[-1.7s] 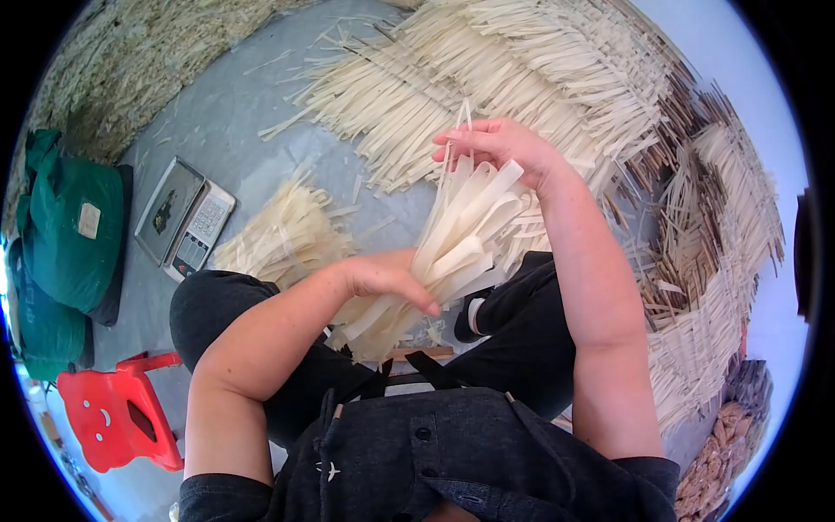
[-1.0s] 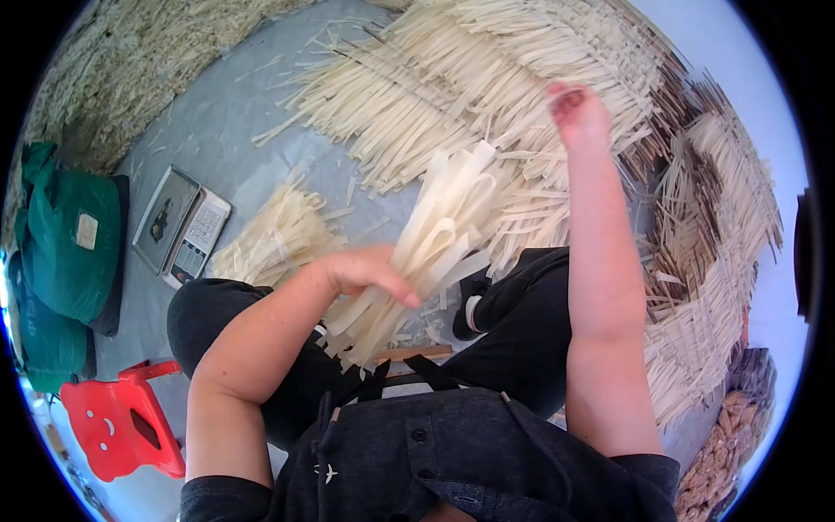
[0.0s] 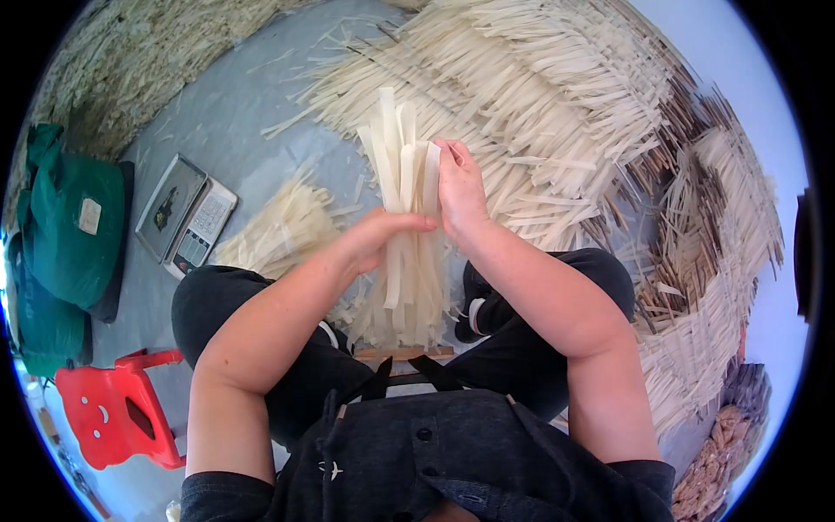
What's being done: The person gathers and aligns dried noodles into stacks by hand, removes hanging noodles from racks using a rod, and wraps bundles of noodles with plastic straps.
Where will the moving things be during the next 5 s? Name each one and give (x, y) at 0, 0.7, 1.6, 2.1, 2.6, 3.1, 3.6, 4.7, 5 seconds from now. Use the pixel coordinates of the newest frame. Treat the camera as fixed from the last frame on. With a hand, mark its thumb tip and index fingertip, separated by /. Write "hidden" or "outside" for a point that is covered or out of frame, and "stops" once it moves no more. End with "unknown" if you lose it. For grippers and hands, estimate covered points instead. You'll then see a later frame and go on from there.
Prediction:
small bundle of dried noodles: (408, 215) (327, 189) (281, 199) (293, 212) (335, 203) (362, 170) (285, 119) (301, 220) (295, 209)
clear plastic bag of noodles: (278, 232) (278, 232) (278, 232) (278, 232) (278, 232) (278, 232) (278, 232) (259, 240) (261, 243)
single dried noodle strip: hidden (401, 290) (401, 290) (395, 251) (355, 247) hidden hidden hidden hidden
left hand: (433, 222)/(433, 213) (349, 170)/(350, 171) (300, 194)/(297, 194) (309, 196)/(310, 200) (348, 181)/(359, 182) (383, 171)/(386, 162) (306, 118)/(324, 126) (251, 222)/(254, 218) (261, 223)/(262, 219)
right hand: (440, 143)/(428, 150) (453, 167)/(450, 172) (405, 224)/(403, 220) (431, 248)/(432, 243) (345, 216)/(358, 183) (369, 218)/(381, 162) (274, 158)/(288, 103) (337, 222)/(313, 206) (317, 194)/(291, 190)

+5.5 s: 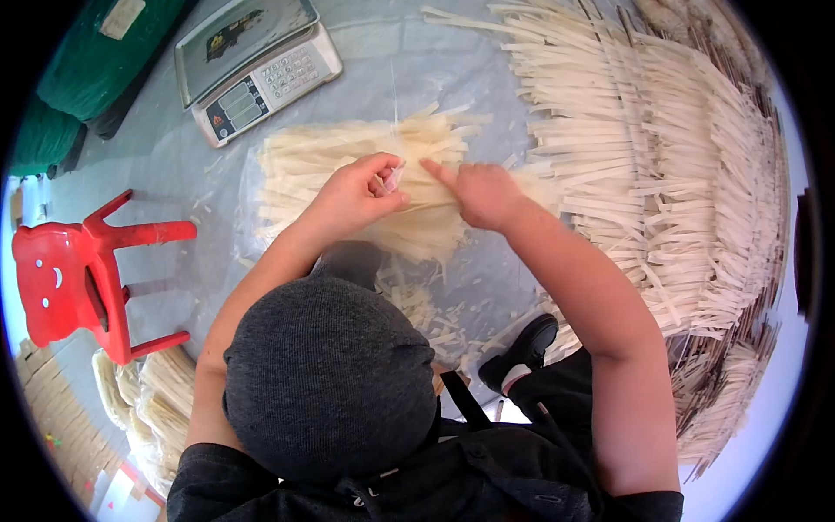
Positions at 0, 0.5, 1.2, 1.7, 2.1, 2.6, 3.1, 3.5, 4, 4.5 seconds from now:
small bundle of dried noodles: (437, 187) (426, 166) (404, 182) hidden hidden hidden hidden hidden hidden hidden
clear plastic bag of noodles: (355, 185) (349, 184) (342, 186) (338, 182) (349, 182) (354, 185) (354, 185) (349, 181) (360, 181) (357, 178)
left hand: (403, 198)/(400, 173) (387, 196)/(388, 171) (376, 180)/(379, 156) (400, 193)/(414, 159) (393, 185)/(407, 161) (258, 121)/(256, 111) (230, 158)/(235, 156) (246, 166)/(260, 169) (237, 155)/(244, 161) (265, 147)/(280, 139)
right hand: (468, 201)/(429, 162) (466, 175)/(420, 141) (420, 194)/(406, 154) (401, 205)/(400, 181) (492, 142)/(510, 124) (492, 130)/(499, 130) (503, 140)/(507, 133) (453, 126)/(474, 126) (489, 120)/(494, 115) (453, 116)/(443, 118)

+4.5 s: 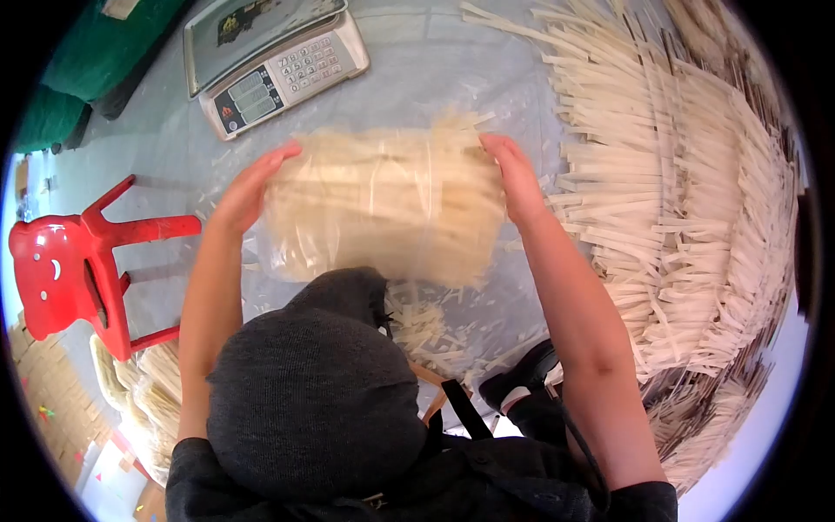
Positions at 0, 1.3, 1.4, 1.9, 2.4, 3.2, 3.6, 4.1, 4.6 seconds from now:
clear plastic bag of noodles: (382, 205) (388, 205) (401, 201) (401, 201) (401, 201) (407, 177) (448, 198) (456, 212) (564, 326)
long thin drying rod: hidden hidden hidden hidden hidden hidden (649, 207) (649, 207) (636, 222)
large bunch of dried noodles: (616, 170) (616, 170) (616, 170) (616, 170) (616, 170) (616, 170) (616, 170) (616, 170) (599, 205)
left hand: (279, 156)/(295, 144) (282, 135)/(289, 136) (271, 133)/(277, 138) (254, 164)/(252, 158) (229, 154)/(229, 146) (298, 170)/(260, 140) (439, 179)/(429, 146) (417, 205)/(417, 177) (612, 328)/(622, 299)
right hand: (492, 139)/(480, 138) (501, 126)/(509, 116) (511, 115)/(519, 111) (562, 159)/(558, 151) (574, 157)/(544, 157) (510, 204)/(497, 204) (496, 210)/(496, 191) (552, 320)/(549, 274) (637, 379)/(633, 376)

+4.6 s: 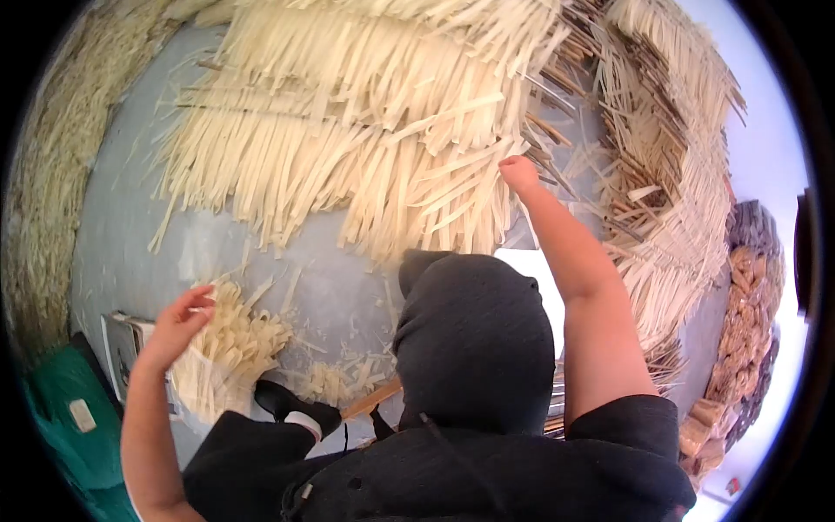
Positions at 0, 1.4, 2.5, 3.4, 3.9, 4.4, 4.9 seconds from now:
long thin drying rod: (352, 124) (322, 179) (324, 177) (307, 201) (313, 200) (325, 204) (306, 206)
large bunch of dried noodles: (339, 157) (311, 209) (317, 214) (304, 229) (312, 226) (311, 232) (281, 264)
left hand: (209, 315)/(211, 290) (220, 177)/(203, 145) (200, 223)/(188, 210) (263, 214)/(250, 202) (269, 226)/(258, 213) (276, 217)/(269, 201) (225, 201)/(208, 191)
right hand: (497, 166)/(497, 169) (461, 211)/(472, 202) (405, 179)/(417, 147) (402, 211)/(403, 192) (405, 204)/(408, 183) (396, 206)/(401, 178) (368, 227)/(376, 239)

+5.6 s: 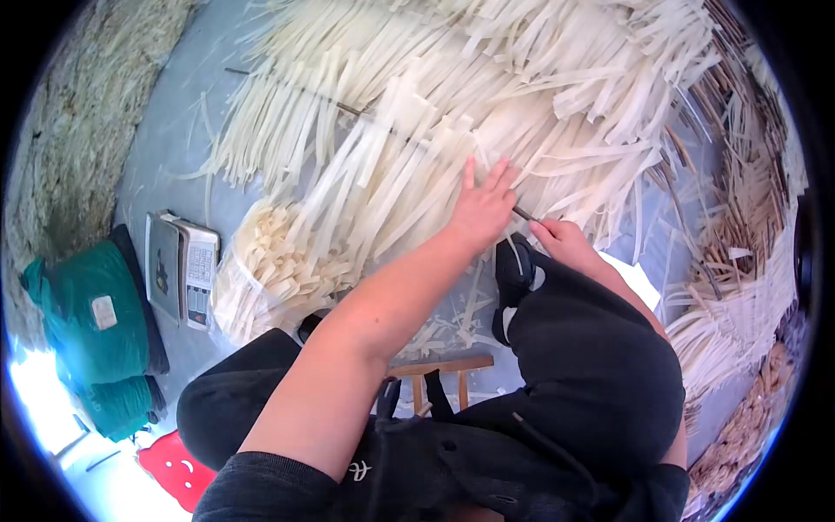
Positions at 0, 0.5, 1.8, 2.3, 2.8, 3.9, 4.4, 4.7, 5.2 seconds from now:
long thin drying rod: (437, 154) (516, 185) (581, 227) (585, 238) (647, 279) hidden hidden hidden hidden
large bunch of dried noodles: (385, 163) (387, 158) (391, 166) (386, 178) stops
left hand: (503, 217)/(509, 196) (480, 172)/(490, 163) (476, 179)/(479, 172) (470, 184)/(473, 177) (524, 233)/(529, 216) (418, 435)/(429, 363) (254, 224)/(261, 206) (263, 210)/(263, 187) (296, 172)/(292, 125)
right hand: (533, 227)/(536, 237) (629, 262)/(639, 268) (630, 263)/(628, 246) (622, 268)/(622, 256) (702, 323)/(704, 312) (578, 414)/(579, 415) (670, 309)/(664, 290) (559, 205)/(568, 205) (474, 210)/(488, 184)

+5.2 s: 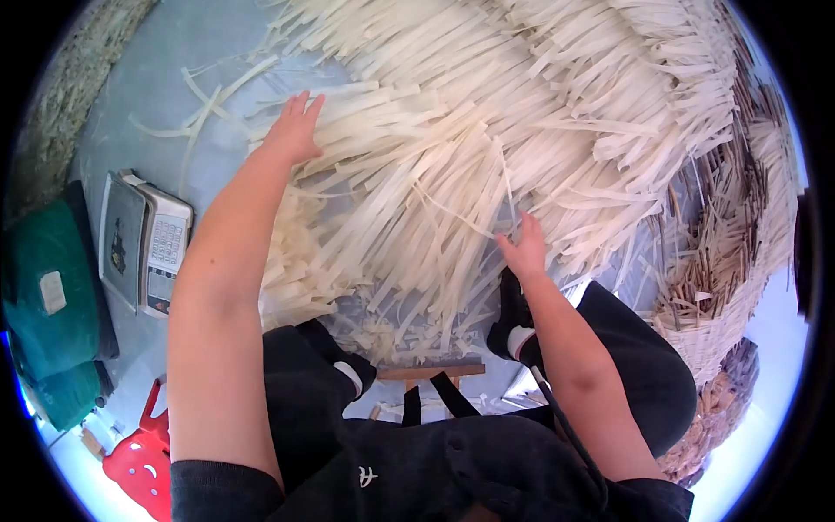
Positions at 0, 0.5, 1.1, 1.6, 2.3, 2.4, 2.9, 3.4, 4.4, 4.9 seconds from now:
large bunch of dried noodles: (411, 183) (409, 186) (404, 205) (495, 167) (443, 231) (436, 225) (437, 246) (443, 245) (443, 259) (427, 258)
left hand: (315, 154)/(321, 95) (351, 145)/(344, 108) (438, 184)/(437, 142) (583, 162)/(525, 73) (440, 243)/(407, 215) (433, 260)/(402, 227) (421, 249)/(401, 228) (427, 242)/(383, 224) (414, 231)/(376, 222) (406, 236)/(363, 219)
right hand: (504, 233)/(523, 210) (454, 213)/(447, 219) (446, 172)/(424, 173) (571, 118)/(536, 109) (443, 223)/(453, 209) (452, 218)/(470, 202) (365, 197)/(360, 175) (382, 157)/(386, 143) (412, 141)/(417, 136) (410, 201)/(427, 197)

